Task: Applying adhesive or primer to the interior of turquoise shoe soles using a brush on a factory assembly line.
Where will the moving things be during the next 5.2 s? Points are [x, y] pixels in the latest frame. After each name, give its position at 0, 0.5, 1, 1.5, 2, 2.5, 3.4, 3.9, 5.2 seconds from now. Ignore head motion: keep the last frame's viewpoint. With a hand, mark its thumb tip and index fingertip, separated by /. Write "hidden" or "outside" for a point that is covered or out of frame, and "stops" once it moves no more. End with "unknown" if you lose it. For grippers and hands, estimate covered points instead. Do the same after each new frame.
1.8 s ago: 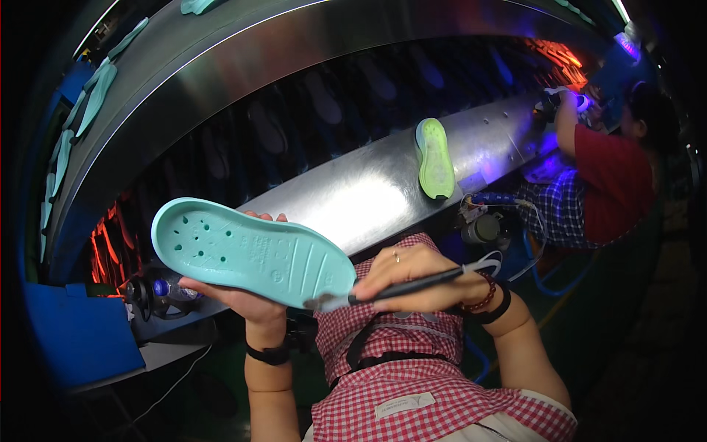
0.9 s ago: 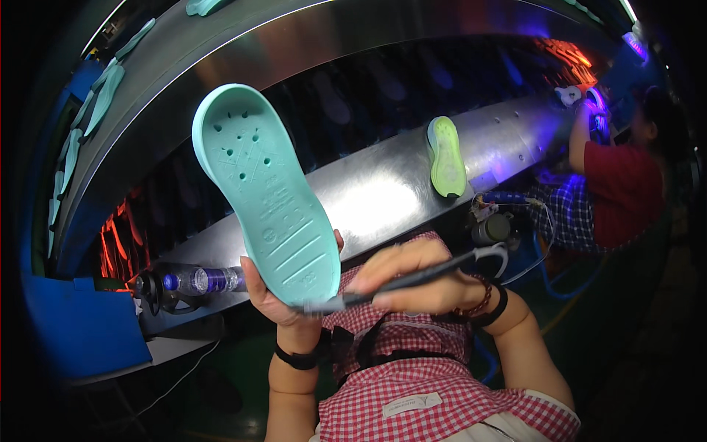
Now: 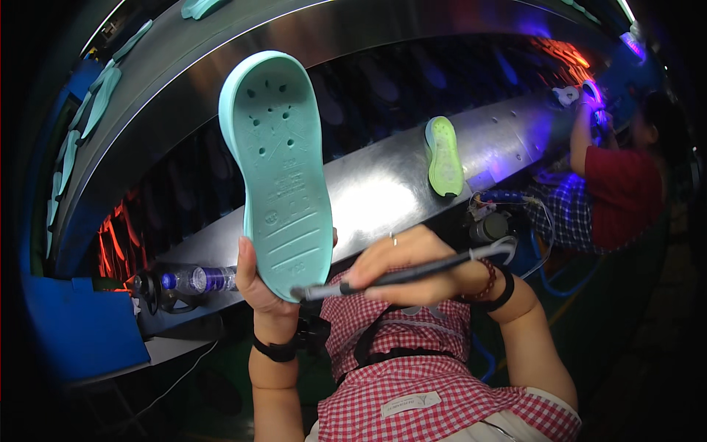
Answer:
black-handled adhesive brush: [381, 280] [415, 285] [440, 273] [388, 247] [391, 211] [451, 200] [449, 215] [458, 183] [415, 283]
turquoise shoe sole: [279, 179] [363, 237] [352, 251] [352, 221] [342, 220] [132, 85] [120, 87] stops
turquoise shoe sole: [201, 7] [201, 7] [201, 7] [201, 7] [201, 7] [201, 7] outside [224, 42] [337, 244]
left hand: [235, 238]/[283, 198] [314, 243]/[343, 236] [312, 253]/[336, 251] [308, 238]/[338, 227] [310, 236]/[335, 221] [90, 126]/[120, 86] [188, 40]/[175, 28] [142, 135]/[149, 118] [287, 233]/[338, 212]
right hand: [375, 299]/[359, 285] [411, 303]/[390, 297] [433, 281]/[413, 281] [381, 260]/[365, 249] [376, 205]/[374, 190] [463, 200]/[452, 191] [448, 221]/[446, 207] [461, 183]/[456, 173] [405, 298]/[393, 287]

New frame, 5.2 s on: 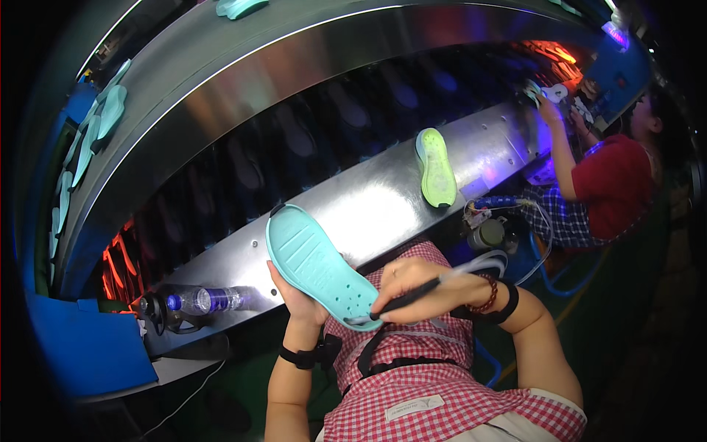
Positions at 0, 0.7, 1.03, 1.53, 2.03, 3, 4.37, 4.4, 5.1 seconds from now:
black-handled adhesive brush: [398, 302] [393, 281] [394, 265] [380, 273] [411, 311] [406, 258] [386, 278] [385, 286] [374, 280]
turquoise shoe sole: [320, 269] [297, 268] [272, 262] [280, 218] [357, 238] [329, 267] [294, 261] [291, 258] [285, 234]
left hand: [272, 260]/[320, 238] [240, 280]/[285, 232] [213, 285]/[251, 222] [240, 281]/[274, 226] [298, 269]/[334, 244] [251, 286]/[296, 269] [245, 269]/[282, 227] [243, 269]/[280, 226] [243, 291]/[285, 236]
right hand: [388, 317]/[376, 307] [381, 305]/[365, 290] [387, 295]/[374, 281] [380, 284]/[368, 272] [401, 324]/[383, 318] [406, 271]/[390, 259] [375, 312]/[364, 299] [374, 303]/[364, 290] [379, 282]/[367, 272]

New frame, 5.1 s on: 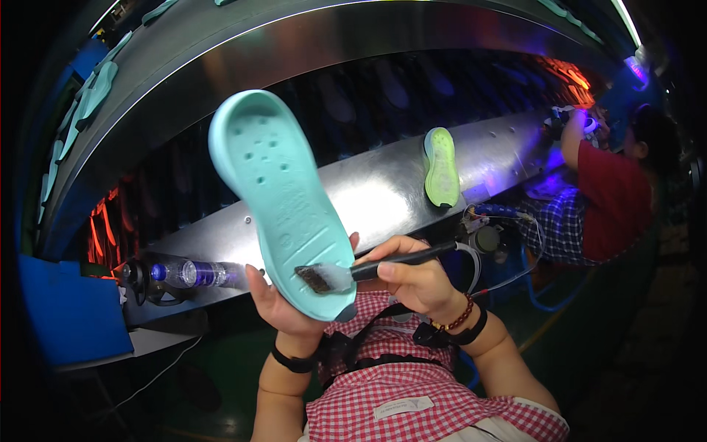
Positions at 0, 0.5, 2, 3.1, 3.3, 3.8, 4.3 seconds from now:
black-handled adhesive brush: [378, 267] [387, 270] [429, 276] [455, 218] [453, 213] [455, 207] [467, 205]
turquoise shoe sole: [287, 208] [284, 190] [334, 251] [127, 70] [138, 54] [130, 60] [130, 60]
turquoise shoe sole: [210, 0] [210, 0] [210, 0] [210, 0] [210, 0] [203, 2] outside
left hand: [235, 264]/[289, 209] [240, 241]/[287, 198] [306, 257]/[325, 244] [85, 100]/[116, 67] [85, 86]/[118, 82] [206, 12]/outside outside
right hand: [383, 270]/[371, 259] [381, 290]/[369, 271] [424, 281]/[406, 275] [463, 219]/[455, 209] [461, 215]/[455, 206] [458, 207]/[454, 200] [470, 205]/[465, 200]

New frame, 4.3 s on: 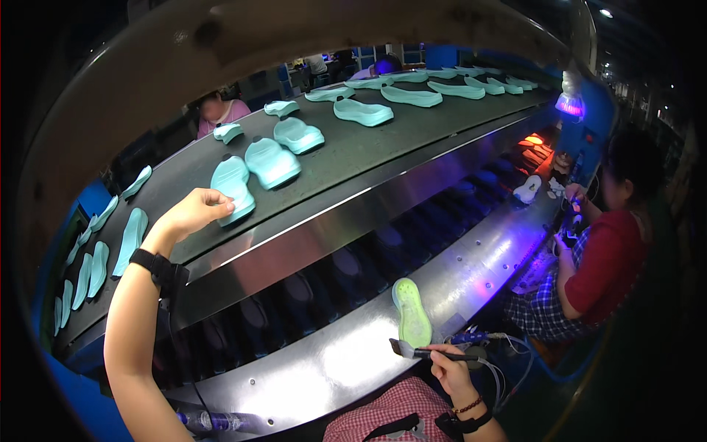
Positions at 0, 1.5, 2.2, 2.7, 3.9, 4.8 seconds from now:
black-handled adhesive brush: [431, 354] [348, 400] [357, 439] [347, 424] [350, 429] outside
turquoise shoe sole: [232, 189] [327, 413] [306, 405] [321, 411] [265, 403] [348, 419]
left hand: [232, 207]/[226, 213] [285, 405]/[318, 392] [266, 404]/[295, 387] [270, 408]/[304, 390] [221, 419]/[250, 386] [307, 429]/[333, 416]
right hand: [433, 354]/[429, 350] [343, 405]/[337, 397] outside/[340, 437] [336, 436]/[327, 426] [351, 437]/[338, 428] outside

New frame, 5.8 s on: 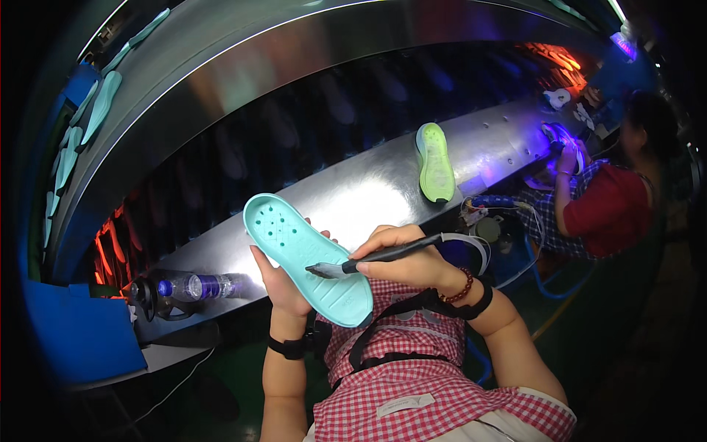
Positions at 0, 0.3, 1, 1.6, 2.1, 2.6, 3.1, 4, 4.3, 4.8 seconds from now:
black-handled adhesive brush: [373, 257] [362, 310] [387, 310] [374, 281] [363, 307] [371, 303] [386, 311] [418, 278] [418, 266] [411, 200]
turquoise shoe sole: [307, 261] [296, 254] [268, 255] [275, 210] [268, 205] [278, 201] [355, 229] [340, 263] [337, 258] [344, 250]
left hand: [247, 247]/[301, 216] [235, 254]/[279, 219] [199, 267]/[246, 210] [234, 266]/[273, 216] [233, 266]/[266, 217] [235, 263]/[276, 216] [297, 249]/[325, 232] [297, 269]/[320, 263] [288, 268]/[315, 262] [298, 260]/[322, 251]
right hand: [363, 270]/[355, 256] [351, 310]/[347, 303] [379, 327]/[363, 317] [363, 298]/[351, 279] [350, 324]/[336, 308] [362, 317]/[348, 308] [385, 328]/[369, 322] [420, 286]/[399, 287] [412, 284]/[395, 270] [396, 205]/[391, 195]

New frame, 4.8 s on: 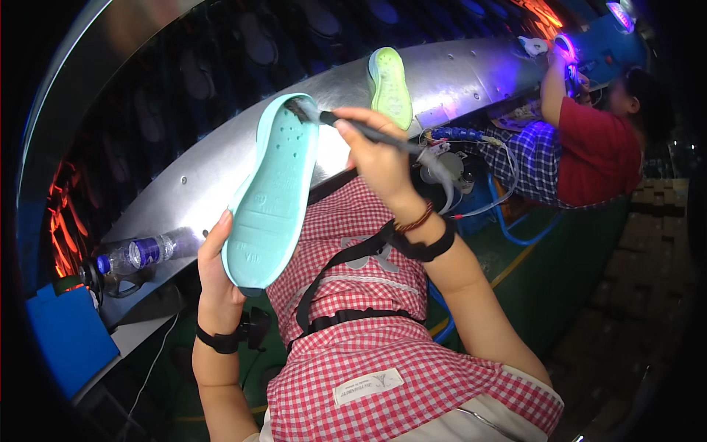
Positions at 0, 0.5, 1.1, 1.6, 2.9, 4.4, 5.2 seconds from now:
black-handled adhesive brush: [353, 127] [409, 153] [399, 153] [390, 149] [353, 148] [325, 228] [305, 189]
turquoise shoe sole: [273, 192] [105, 144] hidden hidden hidden hidden hidden
turquoise shoe sole: hidden hidden hidden hidden [189, 213] [206, 194] [183, 127]
left hand: [220, 210]/[249, 196] [61, 242]/[95, 175] unknown
right hand: [335, 134]/[329, 122] [427, 155]/[413, 141] [409, 151]/[400, 142] [401, 148]/[391, 141] [363, 148]/[352, 133] [309, 254]/[285, 231] [310, 205]/[292, 188]

